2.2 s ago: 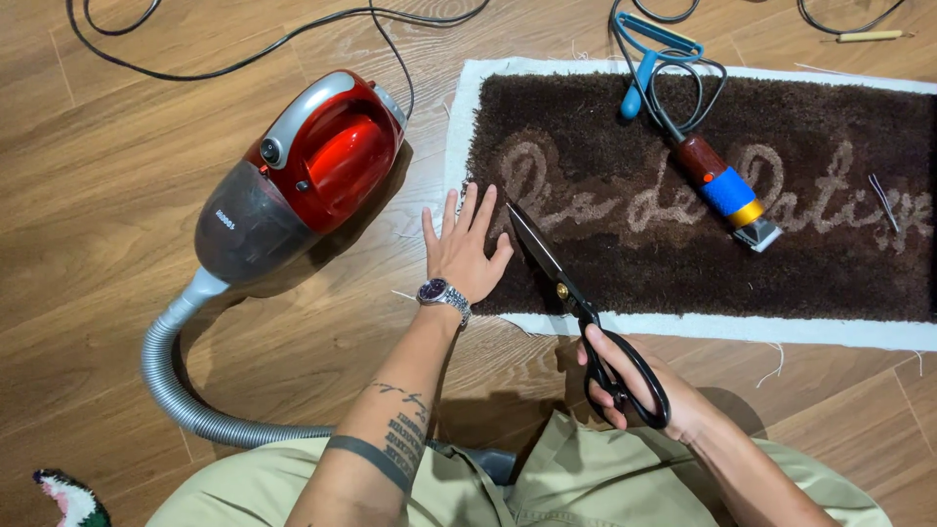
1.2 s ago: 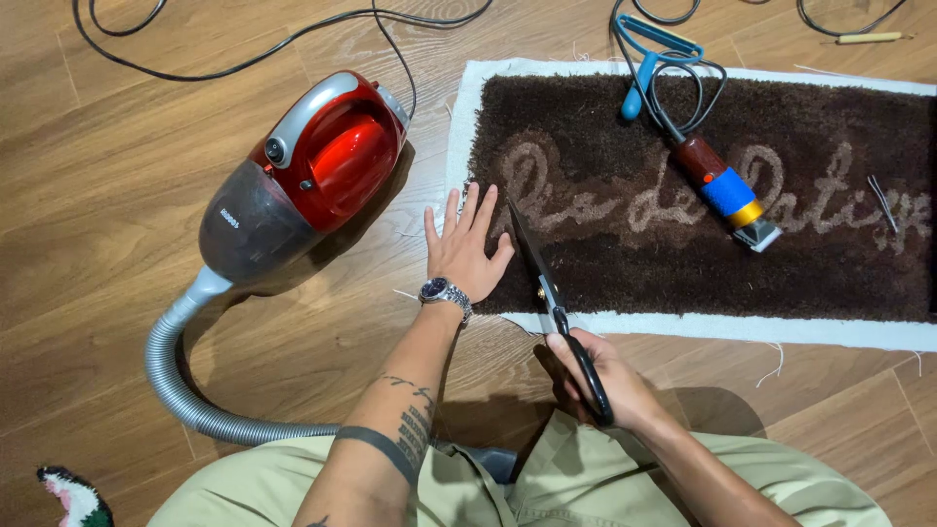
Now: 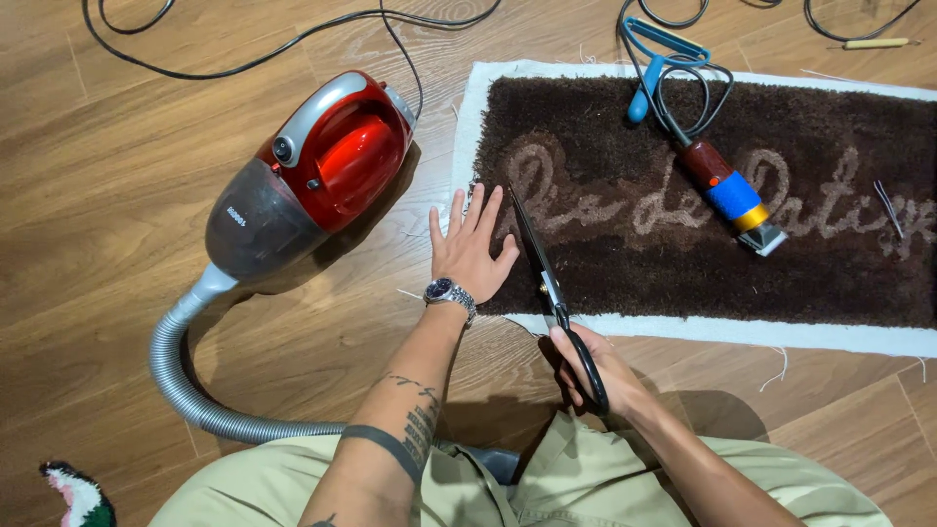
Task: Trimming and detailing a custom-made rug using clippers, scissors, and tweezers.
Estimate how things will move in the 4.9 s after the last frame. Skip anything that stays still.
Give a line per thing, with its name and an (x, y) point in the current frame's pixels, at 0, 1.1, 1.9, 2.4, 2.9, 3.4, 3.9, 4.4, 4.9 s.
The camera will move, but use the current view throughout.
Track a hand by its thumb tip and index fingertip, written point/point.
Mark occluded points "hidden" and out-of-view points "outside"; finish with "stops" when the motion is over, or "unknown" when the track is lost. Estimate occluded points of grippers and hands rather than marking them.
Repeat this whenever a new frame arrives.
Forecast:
large black-handled scissors: (553, 290) (547, 283) (542, 287) (536, 281) (531, 276) (525, 273) (512, 268) (509, 264) (497, 261)
left hand: (510, 239)/(497, 189) (508, 240)/(496, 190) (508, 240)/(498, 190) (508, 240)/(498, 190) (502, 236)/(499, 191) (497, 233)/(498, 190) (491, 232)/(492, 189) stops
right hand: (555, 327)/(562, 357) (548, 323)/(557, 351) (541, 321)/(545, 355) (532, 315)/(537, 344) (526, 306)/(527, 343) (519, 300)/(520, 341) (501, 293)/(497, 333) (497, 288)/(487, 328) (484, 275)/(469, 315)

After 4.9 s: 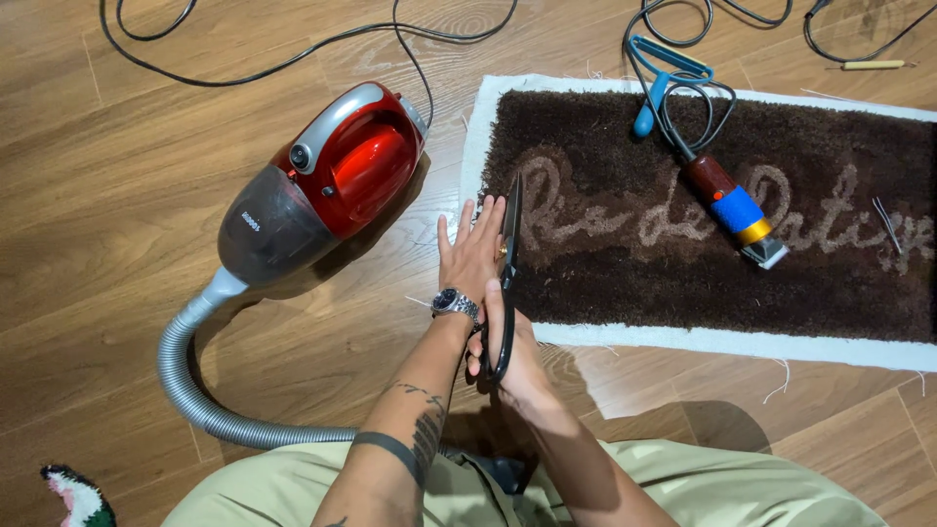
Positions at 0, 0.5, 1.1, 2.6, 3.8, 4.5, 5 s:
large black-handled scissors: (508, 266) (520, 260) (578, 311) (559, 309) (545, 311) stops
right hand: (495, 280)/(479, 320) (512, 278)/(487, 318) (587, 350)/(589, 395) (556, 346)/(562, 394) (538, 349)/(547, 382) (537, 353)/(553, 381) (536, 351)/(548, 375)

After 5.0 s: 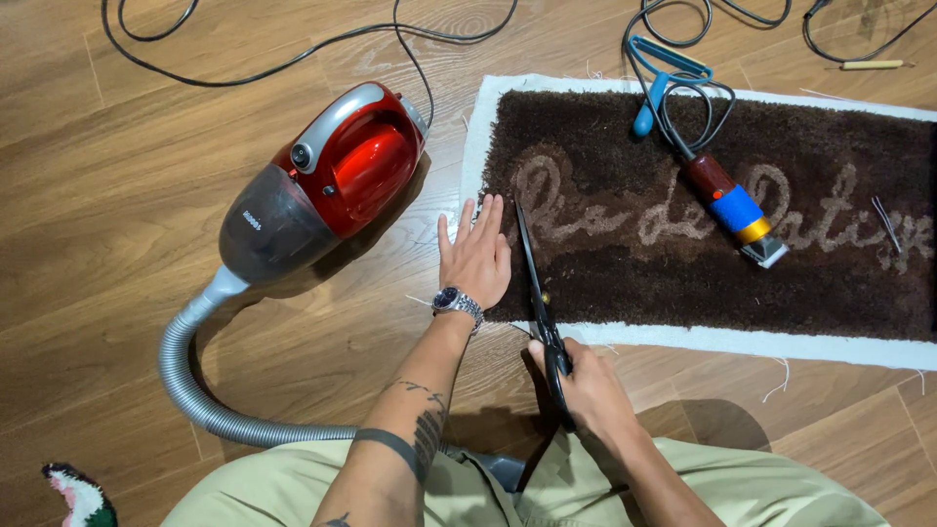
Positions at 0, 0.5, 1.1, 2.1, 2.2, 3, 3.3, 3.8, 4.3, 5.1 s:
large black-handled scissors: (540, 306) (535, 304) (533, 298) (524, 292) (523, 292) (580, 281) (581, 312) (573, 307) (586, 302) (582, 291)
right hand: (534, 349)/(546, 373) (524, 344)/(544, 374) (518, 338)/(543, 370) (510, 326)/(529, 363) (508, 329)/(528, 365) (582, 331)/(575, 341) (594, 351)/(576, 381) (587, 338)/(566, 371) (607, 341)/(578, 366) (598, 332)/(573, 352)

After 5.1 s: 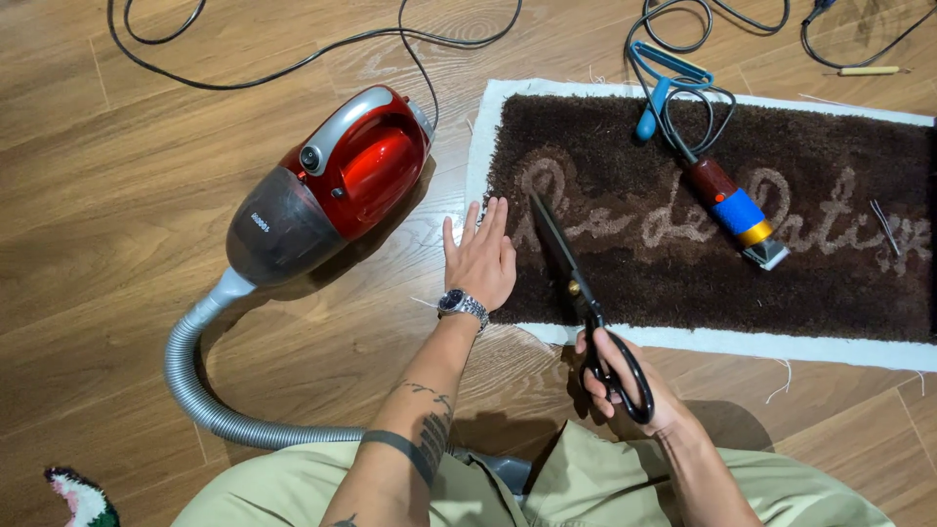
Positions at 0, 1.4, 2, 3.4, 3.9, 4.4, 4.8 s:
large black-handled scissors: (583, 293) (648, 245) stops
red handheld vacuum with grey hose: (329, 189) (357, 194) (392, 200) (415, 189) (410, 183) (405, 182) (399, 181)
left hand: (503, 242)/(499, 202) (370, 160)/(349, 128) (401, 160)/(387, 130) (408, 149)/(354, 94) (547, 283)/(516, 212) (539, 293)/(497, 231) (539, 293)/(496, 231)
right hand: (600, 333)/(575, 353) (523, 424)/(520, 407) (619, 197)/(624, 186) (557, 173)/(555, 169) (604, 232)/(597, 228) (551, 223)/(554, 211) (540, 200)/(531, 188)

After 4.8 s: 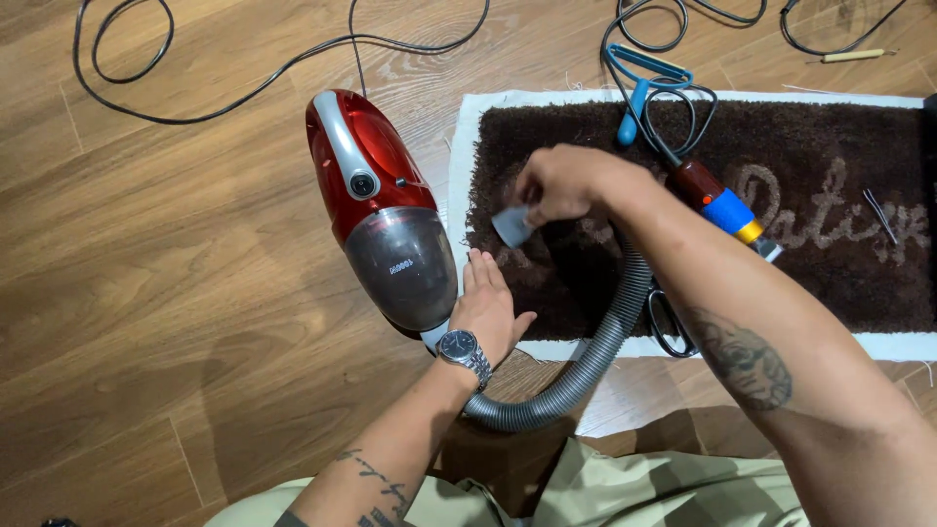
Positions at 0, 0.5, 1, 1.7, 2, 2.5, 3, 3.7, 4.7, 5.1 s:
left hand: (533, 316)/(486, 254) (533, 319)/(488, 257) (534, 317)/(488, 255) (536, 317)/(488, 254) (535, 316)/(489, 254) (532, 315)/(487, 252) (538, 313)/(489, 250) (516, 255)/(503, 233) (549, 283)/(461, 238) (550, 279)/(469, 227)
right hand: (527, 224)/(519, 210) (523, 194)/(524, 188) (523, 179)/(523, 170) (526, 209)/(530, 208) (525, 202)/(532, 201) (531, 212)/(532, 203) (571, 191)/(569, 176) (541, 269)/(531, 221) (513, 253)/(501, 225) (539, 196)/(525, 172)

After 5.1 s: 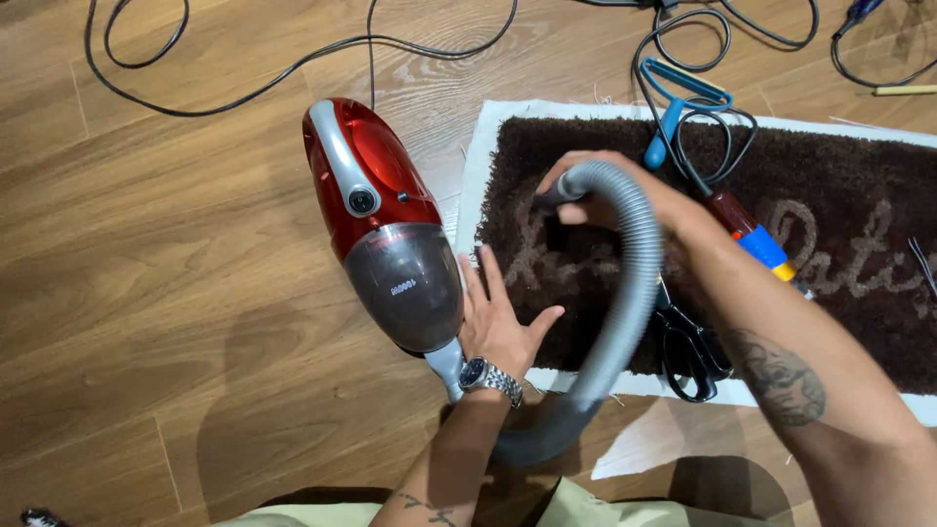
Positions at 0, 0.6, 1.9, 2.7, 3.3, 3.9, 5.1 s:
red handheld vacuum with grey hose: (385, 227) (382, 220) (382, 232) (321, 229) (255, 219) (265, 182) (265, 182)
metal tweezers: (924, 266) (924, 266) (924, 266) (924, 266) (917, 280) (727, 228) (558, 266)
left hand: (562, 308)/(479, 247) (553, 306)/(486, 248) (357, 211)/(342, 170) (315, 169)/(277, 181) (250, 147)/(235, 87) (550, 299)/(530, 212) (534, 261)/(532, 188)
right hand: (556, 222)/(543, 195) (548, 182)/(538, 160) (546, 346)/(533, 328) (576, 305)/(550, 251) (900, 286)/(923, 276) (724, 246)/(727, 236) (548, 272)/(549, 262)

